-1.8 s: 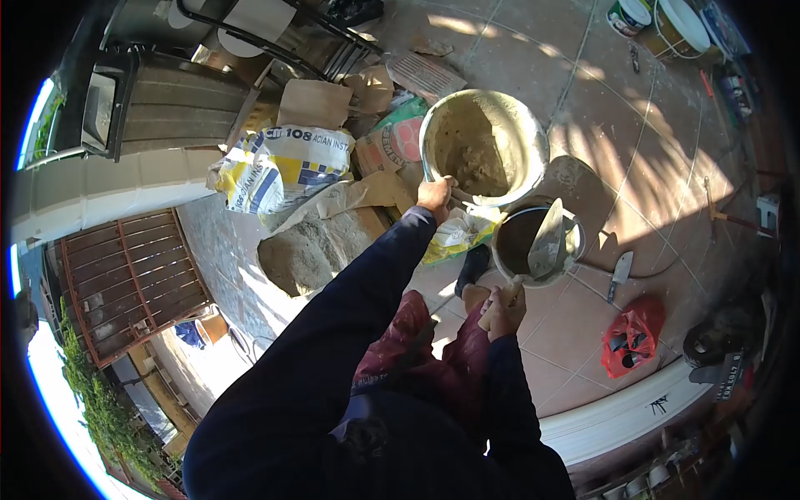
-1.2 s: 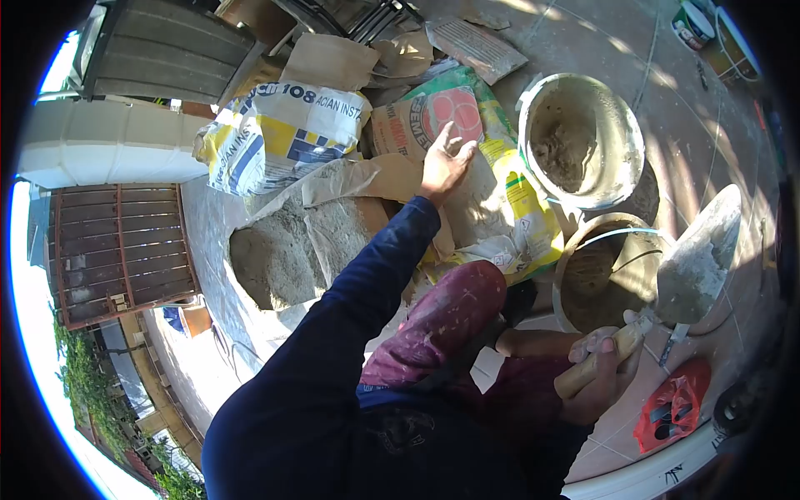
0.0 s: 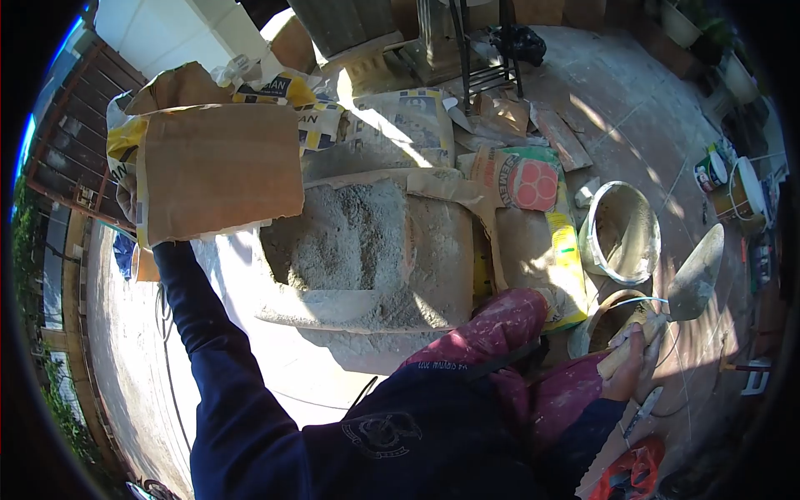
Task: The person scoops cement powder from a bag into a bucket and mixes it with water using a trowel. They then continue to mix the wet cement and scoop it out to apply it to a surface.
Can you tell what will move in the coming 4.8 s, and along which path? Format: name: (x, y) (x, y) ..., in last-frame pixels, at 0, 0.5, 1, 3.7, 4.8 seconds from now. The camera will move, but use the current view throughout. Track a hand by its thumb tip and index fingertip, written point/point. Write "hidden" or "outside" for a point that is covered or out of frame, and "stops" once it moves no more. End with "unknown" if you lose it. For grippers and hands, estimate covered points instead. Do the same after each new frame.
metal trowel with wooden handle: (685, 287) (662, 270) (595, 212) (600, 188) (360, 282)
torn empty paper sack with yellow and blue print: (208, 155) (163, 188) (223, 156) (250, 138) (240, 159)
left hand: (135, 182)/(135, 178) (141, 222)/(142, 218) (172, 213)/(173, 208) (220, 178)/(222, 178) (265, 294)/(258, 290)
right hand: (640, 326)/(651, 312) (609, 320)/(623, 300) (511, 265)/(534, 253) (600, 227)/(600, 225) (376, 281)/(385, 277)

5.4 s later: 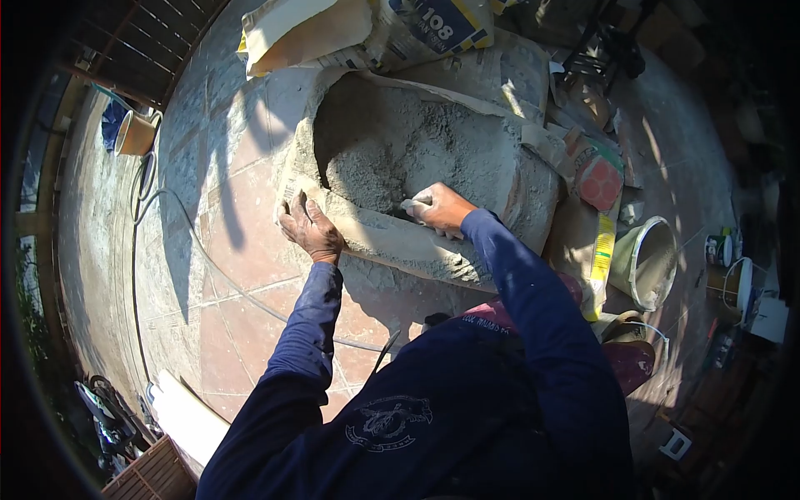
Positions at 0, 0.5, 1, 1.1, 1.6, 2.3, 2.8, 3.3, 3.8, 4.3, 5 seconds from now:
metal trowel with wooden handle: (400, 210) (537, 182) (663, 278) (652, 276) (676, 246) (571, 274) (575, 263) (659, 250) (665, 267) (678, 283) (642, 248)
pale cement-crusted mixing bucket: (645, 262) (645, 262) (645, 262) (645, 262) (645, 262) (645, 262) (645, 262) (645, 262) (645, 262) (648, 260) (611, 234)
left hand: (309, 203)/(300, 193) (312, 198)/(299, 187) (309, 199)/(296, 188) (307, 199)/(295, 187) (309, 201)/(298, 189) (306, 203)/(295, 188) (306, 201)/(295, 188) (304, 199)/(293, 186) (617, 246)/(613, 236) (643, 259)/(639, 261) (611, 217)/(602, 214)
right hand: (409, 207)/(419, 219) (565, 234)/(553, 227) (652, 295)/(647, 302) (648, 296)/(648, 300) (662, 277)/(668, 270) (573, 289)/(572, 272) (578, 279)/(582, 270) (657, 291)/(652, 288) (658, 290)/(657, 287) (666, 309)/(667, 303) (637, 286)/(636, 277)

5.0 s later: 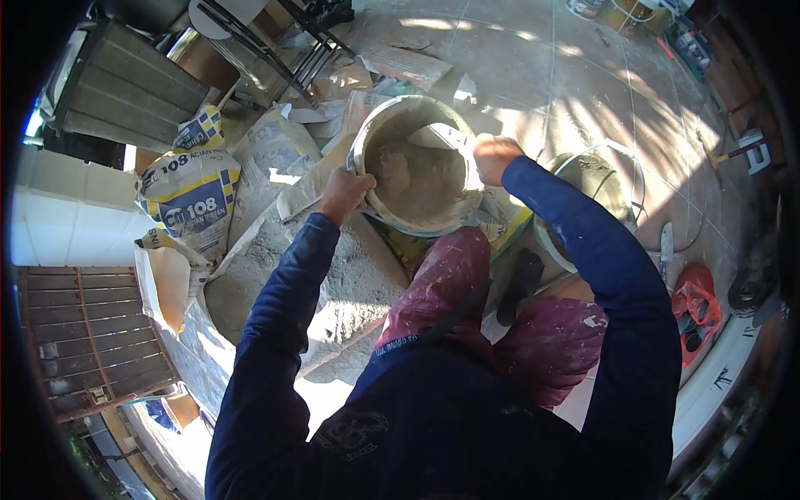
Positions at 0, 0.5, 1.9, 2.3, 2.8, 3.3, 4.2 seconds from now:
metal trowel with wooden handle: (444, 137) (403, 201) (422, 204) (384, 200) (388, 149) (441, 178) (389, 225)
pale cement-crusted mixing bucket: (419, 164) (397, 173) (399, 181) stops
left hand: (371, 176)/(369, 180) (349, 198)/(349, 193) (352, 204)/(354, 192) (353, 203)/(354, 192) (352, 202)/(354, 194) (355, 205)/(354, 197) (357, 198)/(351, 193)
right hand: (485, 165)/(479, 158) (442, 207)/(438, 202) (436, 206)/(445, 200) (404, 192)/(402, 200) (429, 163)/(420, 157) (457, 191)/(458, 186) (399, 221)/(403, 231)

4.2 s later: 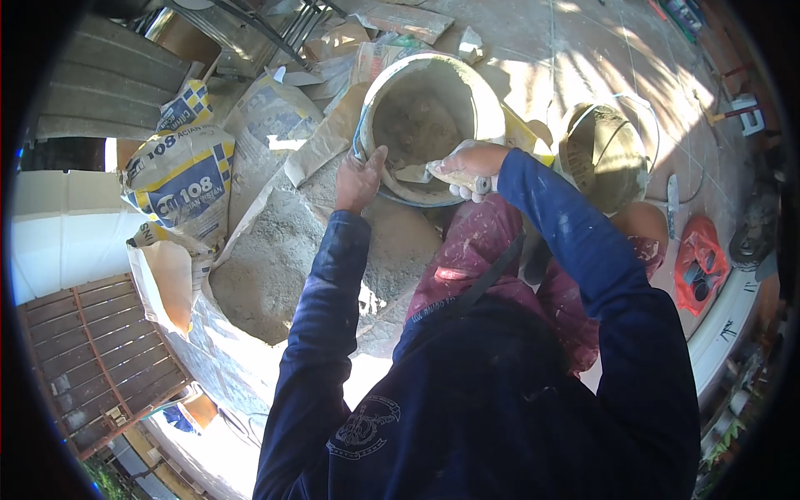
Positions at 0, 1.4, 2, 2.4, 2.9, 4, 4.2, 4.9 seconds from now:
metal trowel with wooden handle: (425, 174) (509, 102) (452, 134) (443, 152) (480, 161) (369, 71) (398, 19) (483, 139)
pale cement-crusted mixing bucket: (430, 129) (369, 83) (349, 77) (351, 81) (356, 85) (358, 83) (358, 84) (354, 77)
left hand: (382, 149)/(372, 146) (308, 104)/(308, 107) (291, 81)/(286, 94) (290, 87)/(280, 96) (290, 86)/(286, 98) (299, 89)/(285, 101) (298, 89)/(284, 100) (293, 85)/(290, 90)
right hand: (437, 169)/(440, 179) (565, 135)/(563, 127) (476, 141)/(475, 137) (476, 154)/(471, 147) (509, 156)/(490, 149) (414, 74)/(408, 70) (455, 60)/(447, 49) (495, 163)/(501, 166)

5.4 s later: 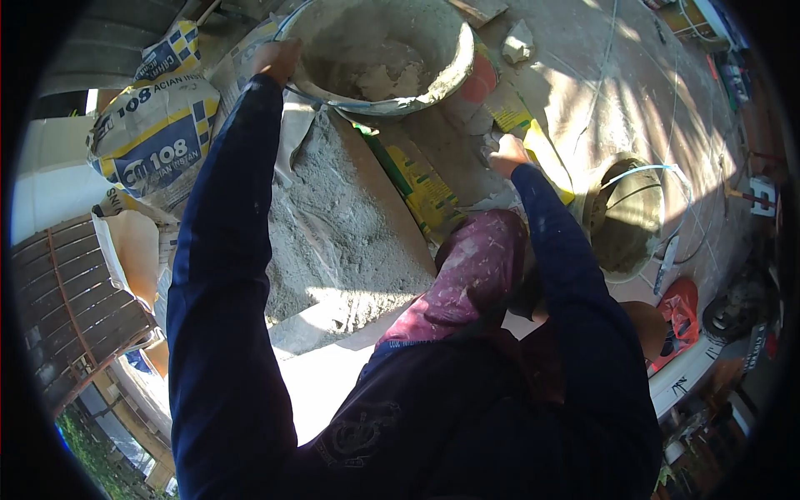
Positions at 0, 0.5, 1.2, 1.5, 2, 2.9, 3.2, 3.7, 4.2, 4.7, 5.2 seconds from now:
metal trowel with wooden handle: (479, 129) (466, 139) (480, 181) (493, 192) (533, 153) (358, 83) (397, 58) (404, 72) (385, 40) (390, 92) (382, 61)
left hand: (295, 50)/(293, 51) (298, 53)/(294, 53) (300, 46)/(289, 53) (300, 44)/(292, 55) (301, 53)/(291, 63) stops
right hand: (489, 148)/(503, 142) (464, 155)/(470, 139) (520, 182)/(508, 171) (525, 207)/(514, 190) (607, 183)/(594, 158) (406, 91)/(404, 90) (443, 62)/(444, 62) (463, 95)/(454, 77) (427, 46)/(430, 45) (431, 97)/(424, 89) (424, 88)/(424, 83)

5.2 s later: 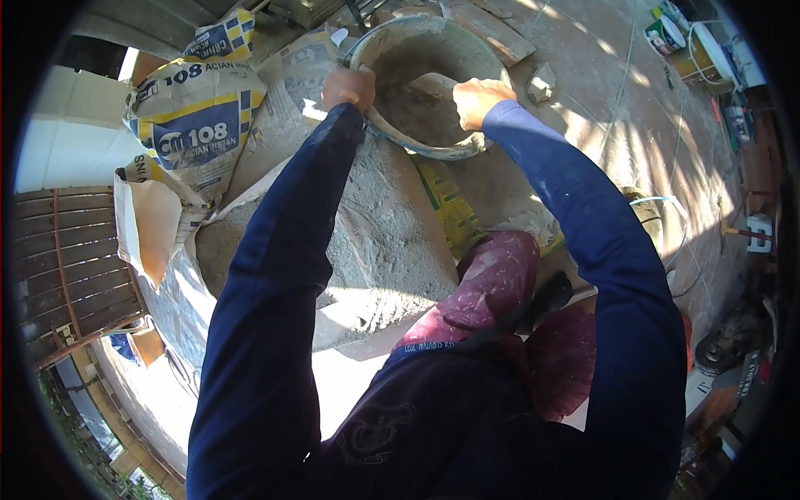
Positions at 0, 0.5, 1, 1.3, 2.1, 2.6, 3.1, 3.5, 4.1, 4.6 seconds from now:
metal trowel with wooden handle: (436, 85) (448, 68) (452, 104) (428, 83) (447, 110) (452, 119) (438, 55) (452, 114) (509, 83) (436, 115)
right hand: (470, 113)/(469, 109) (481, 104)/(475, 95) (497, 112)/(486, 104) (467, 113)/(463, 109) (485, 129)/(480, 124) (495, 128)/(489, 121) (475, 67)/(475, 66) (490, 127)/(489, 123) (566, 70)/(565, 69) (486, 139)/(486, 133)

